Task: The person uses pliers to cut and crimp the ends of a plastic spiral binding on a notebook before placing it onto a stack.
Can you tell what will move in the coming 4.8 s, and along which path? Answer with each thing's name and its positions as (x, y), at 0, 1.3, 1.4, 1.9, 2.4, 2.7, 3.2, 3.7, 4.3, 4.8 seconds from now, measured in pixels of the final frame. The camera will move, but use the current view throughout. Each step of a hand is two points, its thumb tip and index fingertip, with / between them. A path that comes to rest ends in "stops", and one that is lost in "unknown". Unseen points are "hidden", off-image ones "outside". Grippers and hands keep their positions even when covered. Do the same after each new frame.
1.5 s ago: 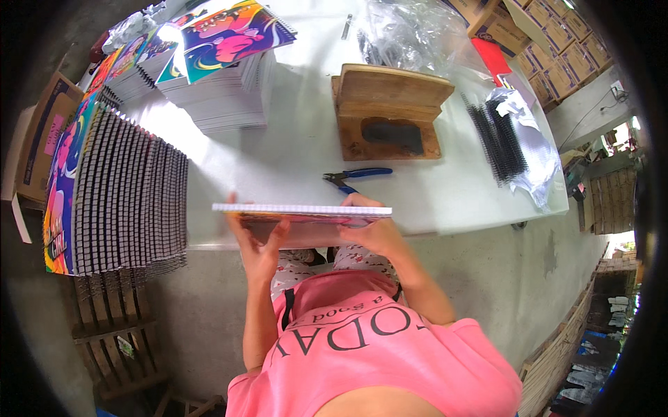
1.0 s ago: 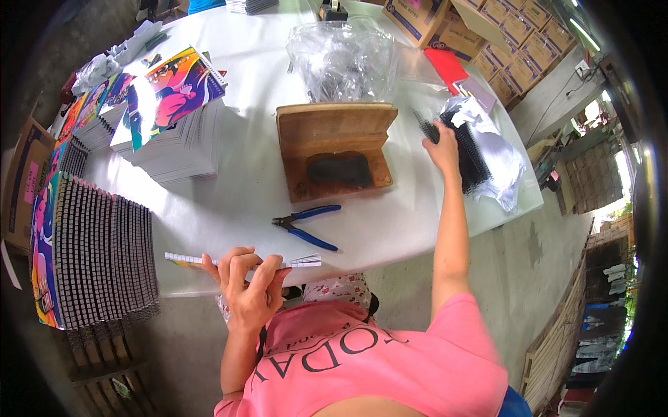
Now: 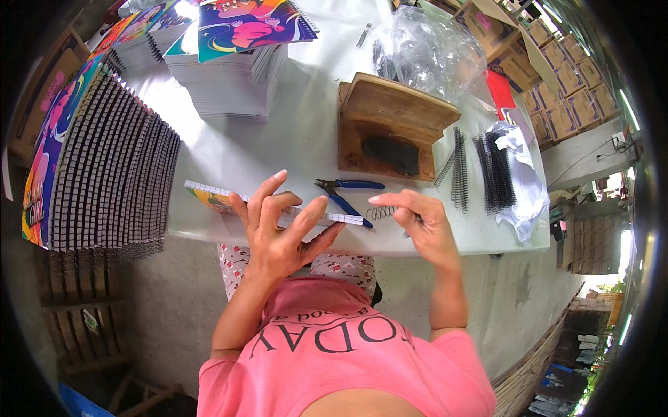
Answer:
colorful Glam Girl notebook: (273, 207) (279, 211) (278, 211) (280, 202) (280, 200) (280, 197) (271, 198) (284, 196) (286, 219) (294, 212)
black plastic spiral coil: (388, 213) (382, 233) (388, 236) (398, 234) (396, 231) (386, 223) (371, 229) (340, 196) (342, 215) (324, 206)
black rubber pad: (391, 153) (391, 153) (391, 153) (389, 148) (425, 210) (374, 196) (368, 182) (387, 177) (311, 182) (297, 165)
left hand: (333, 222)/(323, 202) (342, 224)/(325, 209) (341, 227)/(323, 208) (342, 219)/(322, 201) (341, 211)/(313, 207) (342, 215)/(306, 210) (343, 222)/(311, 180) (303, 195)/(253, 171) (299, 228)/(245, 207) (294, 213)/(231, 174)
right hand: (386, 219)/(377, 204) (372, 232)/(369, 222) (382, 227)/(380, 214) (403, 161)/(394, 135) (394, 196)/(389, 190) (377, 189)/(358, 183) (353, 182)/(338, 177) (346, 183)/(333, 170) (303, 185)/(308, 182) (309, 173)/(286, 164)

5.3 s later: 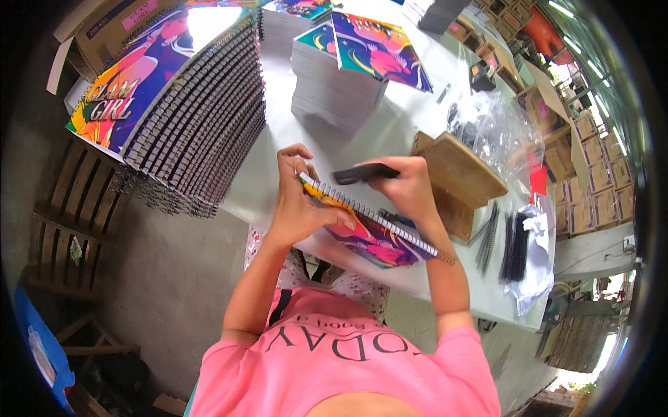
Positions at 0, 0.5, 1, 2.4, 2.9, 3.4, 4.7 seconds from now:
colorful Glam Girl notebook: (367, 227) (349, 219) (335, 156) (382, 208) outside (149, 83) (160, 57)
black plastic spiral coil: (376, 216) (359, 200) (344, 158) (389, 162) outside (196, 91) (187, 73)
black rubber pad: (365, 173) (449, 198) (447, 204) stops
blue-handled cutting pliers: (397, 220) (397, 220) (395, 238) (396, 234) (402, 234) stops
left hand: (352, 207)/(304, 169) (305, 187)/(292, 184) (315, 192)/(305, 173) (280, 225)/(226, 198) unknown
right hand: (370, 183)/(362, 164) (460, 223)/(461, 200) (387, 245)/(405, 225) (434, 209)/(441, 169) unknown

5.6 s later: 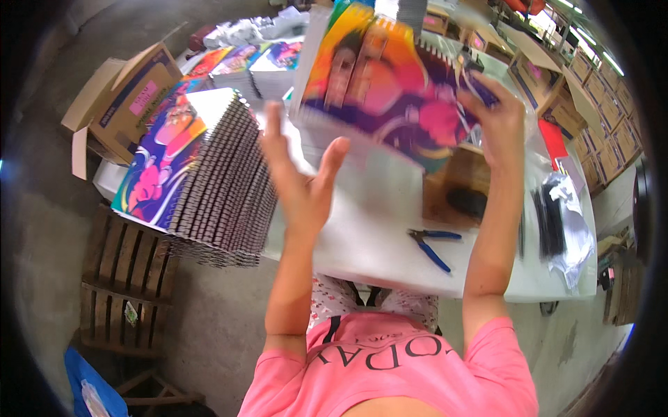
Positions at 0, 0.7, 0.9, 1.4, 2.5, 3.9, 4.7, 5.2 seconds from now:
colorful Glam Girl notebook: (388, 89) (369, 253) (370, 254) (369, 249) (367, 242) (371, 240) (362, 232) (365, 235)
black plastic spiral coil: hidden hidden hidden (533, 193) (461, 242) (462, 274) (453, 266) (431, 246)
black rubber pad: (468, 202) (468, 202) (468, 202) (468, 202) (468, 202) (467, 193) (423, 225) (427, 208)
left hand: (335, 149)/(285, 114) (350, 251)/(316, 223) (396, 257)/(385, 238) (400, 257)/(399, 252) (413, 254)/(400, 240) (418, 260)/(398, 251) (424, 261)/(402, 212) (395, 249)/(367, 216)
right hand: (454, 106)/(458, 84) (403, 265)/(413, 257) (424, 270)/(424, 252) (533, 203)/(536, 191) (456, 247)/(455, 235) (481, 207)/(475, 193) (442, 231)/(431, 223) (424, 212)/(414, 205)

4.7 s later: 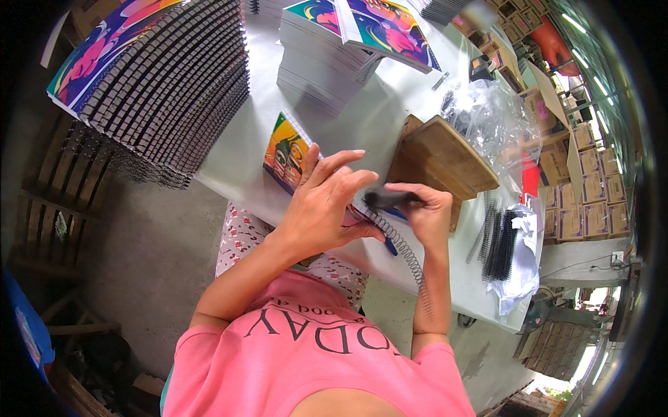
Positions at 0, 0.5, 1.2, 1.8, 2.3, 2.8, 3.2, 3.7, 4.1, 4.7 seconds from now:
colorful Glam Girl notebook: (318, 182) (315, 187) (336, 206) (353, 203) (356, 209) (332, 193) (302, 120) (316, 136) (326, 142) (348, 186)
black plastic spiral coil: (407, 253) (389, 224) (393, 220) (373, 209) (363, 210) (344, 176) (317, 122) (330, 137) (343, 143) (374, 136)
black rubber pad: (394, 198) (410, 181) (401, 178) (343, 148) (324, 138) (442, 185) (439, 197) stops
blue-handled cutting pliers: (389, 231) (389, 231) (389, 231) (389, 231) (389, 231) (389, 231) (379, 218) (336, 225) (311, 240) (379, 234)
left hand: (376, 238)/(373, 175) (348, 214)/(330, 167) (351, 205)/(318, 161) (314, 176)/(291, 144) (329, 200)/(283, 136) (294, 154)/(284, 150) (289, 162)/(276, 139) (292, 174)/(284, 154) (288, 183)/(294, 165) (257, 181)/(195, 139)
right hand: (404, 212)/(396, 200) (390, 185)/(383, 174) (380, 175)/(369, 165) (352, 173)/(337, 152) (328, 157)/(315, 141) (450, 215)/(451, 188) (373, 227)/(393, 202) (324, 242)/(331, 208) (323, 240)/(308, 211) (384, 222)/(415, 186)

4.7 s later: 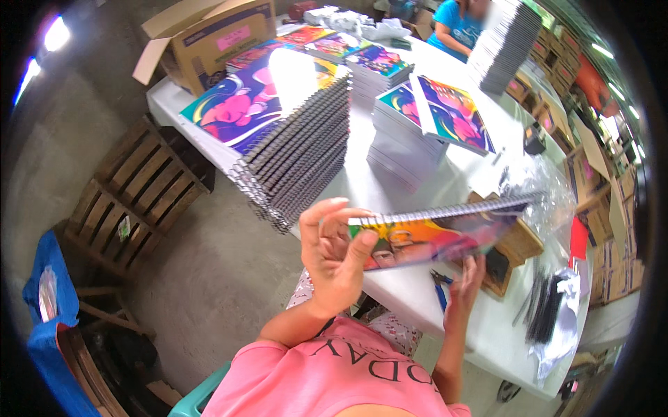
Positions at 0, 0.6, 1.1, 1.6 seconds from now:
colorful Glam Girl notebook: (438, 235) (240, 65) (266, 88) (271, 85)
black plastic spiral coil: (449, 211) (181, 32) (209, 45) (238, 60)
left hand: (371, 233)/(332, 197) (176, 76)/(156, 69) (181, 106)/(198, 94) (318, 304)/(318, 296)
right hand: (447, 281)/(475, 252) (329, 38)/(347, 6) (327, 60)/(339, 48) (486, 149)/(477, 155)

